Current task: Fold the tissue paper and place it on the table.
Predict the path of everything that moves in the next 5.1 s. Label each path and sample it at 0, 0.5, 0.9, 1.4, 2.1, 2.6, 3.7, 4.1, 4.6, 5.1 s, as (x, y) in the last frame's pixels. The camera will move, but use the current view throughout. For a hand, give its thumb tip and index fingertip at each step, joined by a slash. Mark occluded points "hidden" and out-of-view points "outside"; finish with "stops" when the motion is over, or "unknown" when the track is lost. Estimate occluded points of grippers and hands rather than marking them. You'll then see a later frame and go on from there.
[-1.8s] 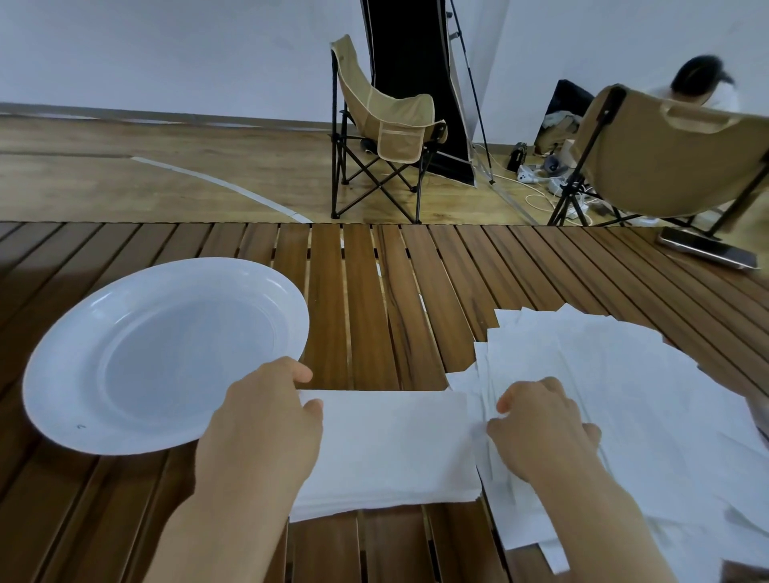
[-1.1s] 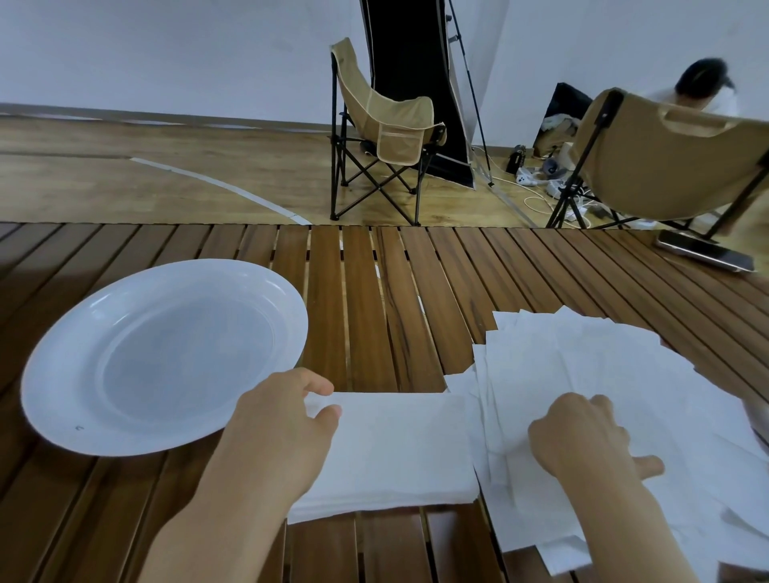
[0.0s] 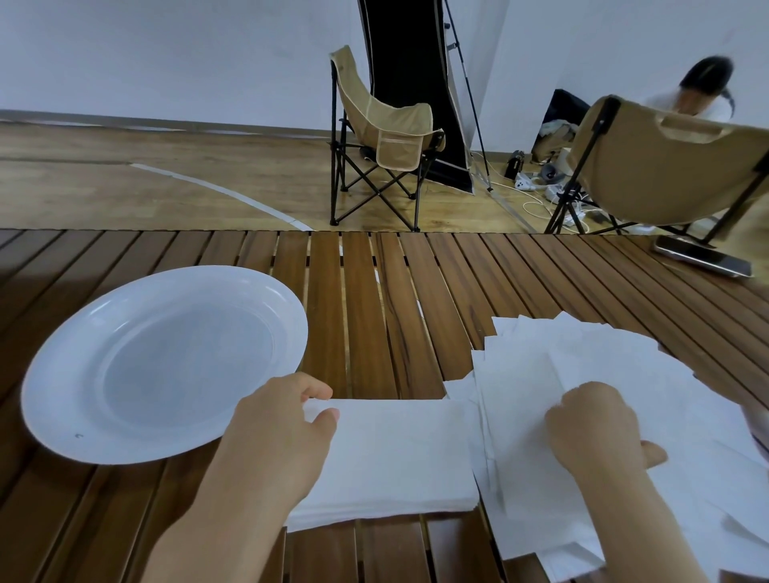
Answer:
white tissue sheet: (601, 415) (499, 403) (427, 407) (373, 368) (408, 369) (420, 374) (391, 405) (378, 450) (380, 464) (380, 464)
left hand: (331, 385)/(331, 363) (374, 381)/(370, 335) (414, 381)/(408, 321) (344, 309)/(352, 317) (320, 314)/(300, 307) (335, 329)/(320, 340) (313, 345)/(310, 353) (299, 388)/(306, 392) (333, 389)/(337, 377) (344, 393)/(347, 376)
right hand: (580, 417)/(560, 414) (516, 370)/(510, 343) (458, 380)/(434, 360) (474, 347)/(497, 334) (490, 328)/(476, 346) (507, 313)/(490, 341) (463, 348)/(490, 395) (445, 422)/(462, 405) (534, 453)/(533, 457) (555, 467)/(530, 443)

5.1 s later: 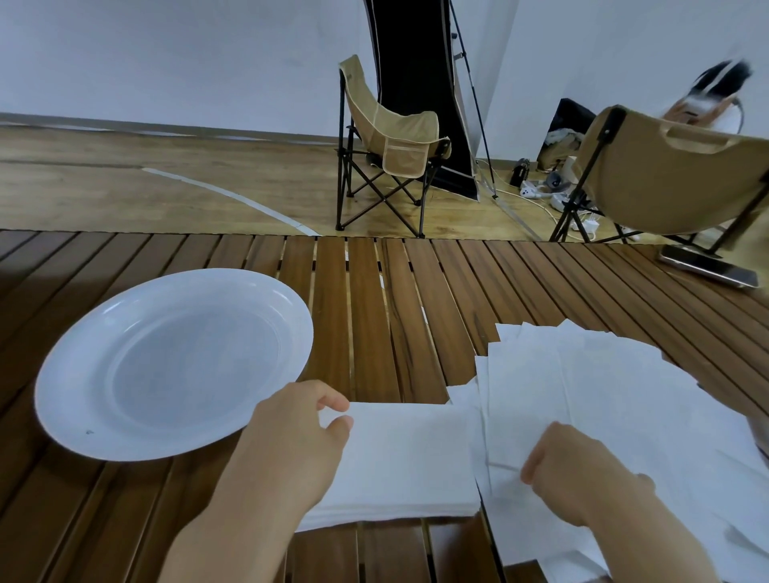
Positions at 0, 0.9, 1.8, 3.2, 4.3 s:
white tissue sheet: (548, 415) (443, 352) (406, 384) (378, 460) (371, 469)
left hand: (349, 396)/(352, 379) (431, 412)/(354, 272) (369, 353)/(364, 341) (297, 421)/(288, 400) (350, 416)/(338, 383)
right hand: (557, 475)/(533, 451) (525, 332)/(522, 308) (487, 367)/(493, 349) (463, 407)/(470, 387) (553, 485)/(524, 462)

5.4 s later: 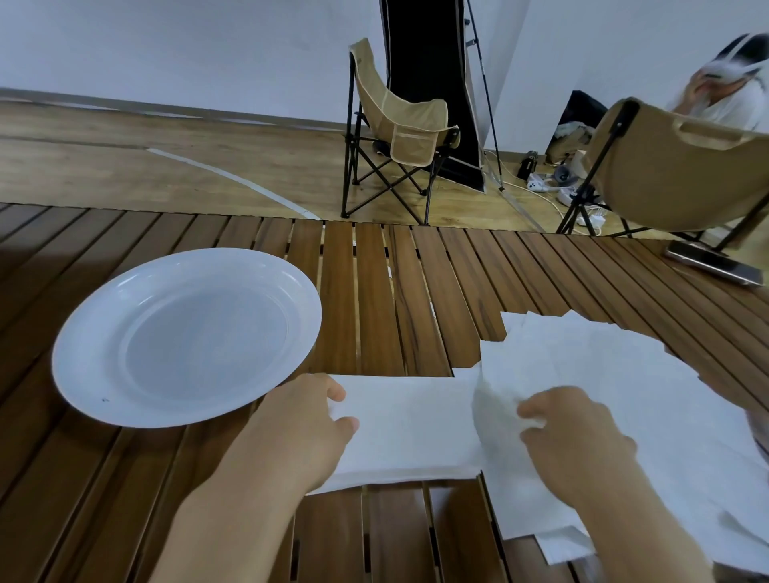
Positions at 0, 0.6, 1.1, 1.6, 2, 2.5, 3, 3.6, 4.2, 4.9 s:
white tissue sheet: (541, 427) (468, 337) (440, 367) (400, 361) (408, 370) (405, 402) (393, 418) stops
white tissue sheet: hidden hidden hidden hidden hidden hidden (549, 370) (550, 373) (465, 310) (410, 367)
left hand: (356, 398)/(349, 369) (407, 419)/(342, 271) (394, 338)/(381, 237) (361, 311)/(364, 305) (342, 311)/(337, 314) (307, 372)/(332, 358) (307, 382)/(315, 356) (335, 377)/(332, 365) (381, 399)/(349, 296) (368, 336)/(364, 325)
right hand: (544, 418)/(521, 390) (537, 328)/(541, 286) (509, 338)/(504, 301) (486, 374)/(485, 371) (506, 339)/(506, 345) (488, 389)/(465, 371) (473, 399)/(449, 382) (529, 425)/(533, 395) (492, 328)/(485, 283) (481, 338)/(474, 308)

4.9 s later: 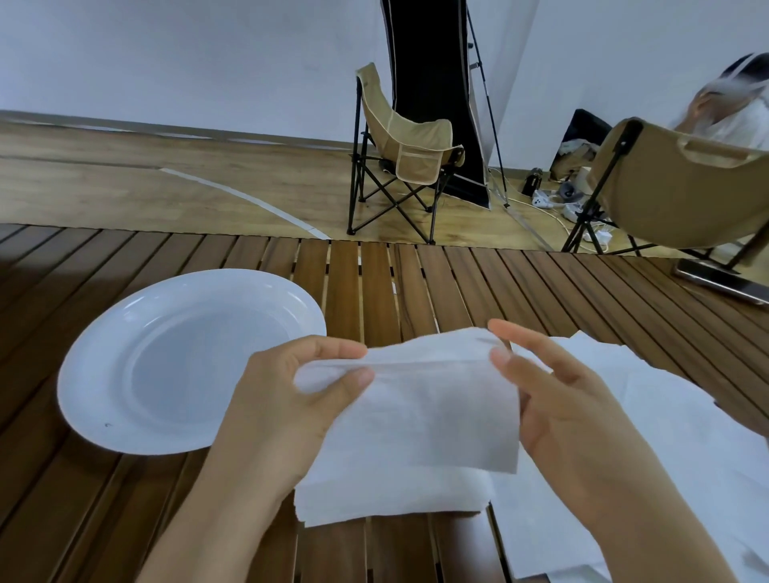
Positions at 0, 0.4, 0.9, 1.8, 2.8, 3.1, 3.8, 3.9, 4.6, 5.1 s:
white tissue sheet: (415, 403) (397, 395) (389, 437) (391, 458) stops
white tissue sheet: hidden hidden (562, 407) (562, 407) (500, 386) (465, 338) (420, 369) (410, 384) stops
left hand: (372, 363)/(369, 352) (351, 362)/(350, 369) (314, 373)/(314, 375) (329, 411)/(327, 419) (354, 401)/(345, 352) (410, 412)/(346, 287) (360, 320)/(344, 262) (354, 318)/(363, 291) (370, 365)/(362, 350) (346, 341)/(339, 340)
right hand: (488, 366)/(480, 334) (485, 366)/(487, 368) (479, 413)/(484, 392) (527, 442)/(515, 439) (529, 349)/(515, 324) (550, 336)/(549, 304) (516, 346)/(506, 311) (497, 361)/(491, 316) (471, 380)/(473, 354) (495, 357)/(491, 357)

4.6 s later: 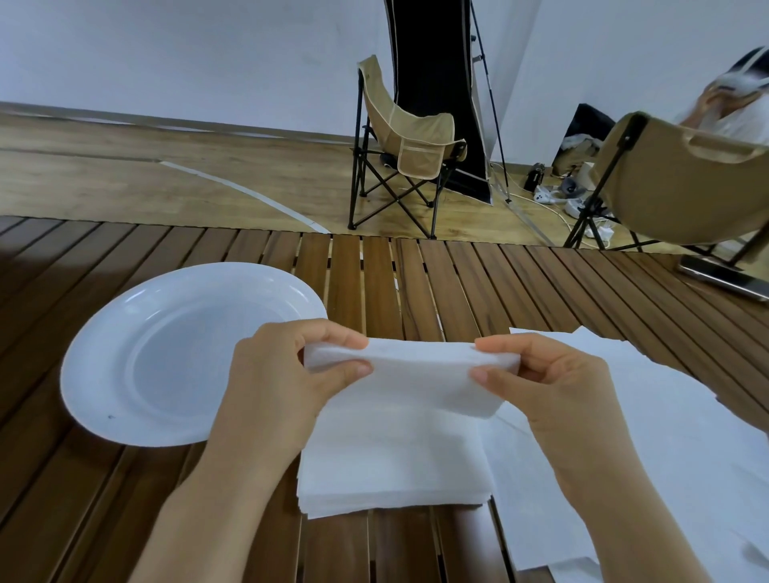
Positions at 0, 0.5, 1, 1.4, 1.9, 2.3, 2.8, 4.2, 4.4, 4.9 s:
white tissue sheet: (411, 375) (409, 375) (407, 411) (408, 425) (396, 441) (396, 445) (396, 443) (396, 459) stops
white tissue sheet: hidden hidden hidden hidden hidden hidden (570, 403) (488, 328) (462, 341) (415, 382)
left hand: (373, 359)/(366, 344) (349, 334)/(343, 333) (329, 332)/(323, 337) (316, 365)/(333, 354) (305, 393)/(328, 383) (322, 408)/(328, 389) (340, 399)/(335, 409) (370, 405)/(342, 345) (414, 388)/(348, 295) (377, 344)/(374, 324)
right hand: (475, 374)/(477, 348) (499, 351)/(495, 351) (470, 375)/(476, 369) (472, 384)/(482, 376) (482, 407)/(469, 400) (485, 408)/(465, 406) (479, 422)/(456, 407) (514, 348)/(507, 308) (530, 341)/(529, 296) (488, 369)/(492, 334)

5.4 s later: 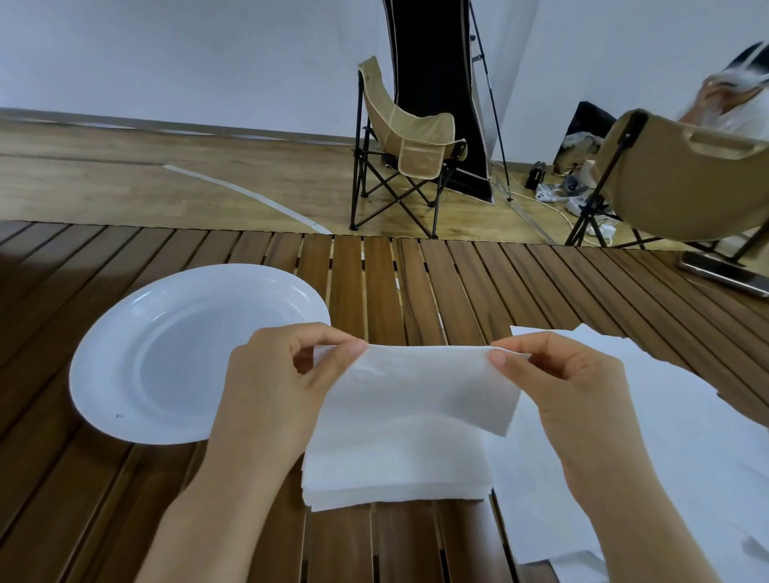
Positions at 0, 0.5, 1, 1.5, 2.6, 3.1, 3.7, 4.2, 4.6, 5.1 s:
white tissue sheet: (415, 385) (414, 405) (402, 436) stops
white tissue sheet: hidden hidden hidden (550, 473) (550, 473) (548, 458) (523, 355) (519, 342) (515, 330) (450, 362)
left hand: (363, 341)/(363, 345) (336, 329)/(326, 335) (324, 400)/(343, 381) (333, 411)/(340, 388) (352, 401)/(351, 377) (352, 405)/(348, 378) (346, 395)/(345, 371) (421, 361)/(411, 357) (434, 360)/(428, 348) (376, 309)/(382, 319)
right hand: (496, 354)/(496, 352) (482, 361)/(493, 359) (477, 408)/(463, 404) (479, 418)/(463, 401) (526, 459)/(504, 453) (525, 449)/(520, 457) (520, 361)/(519, 358) unknown

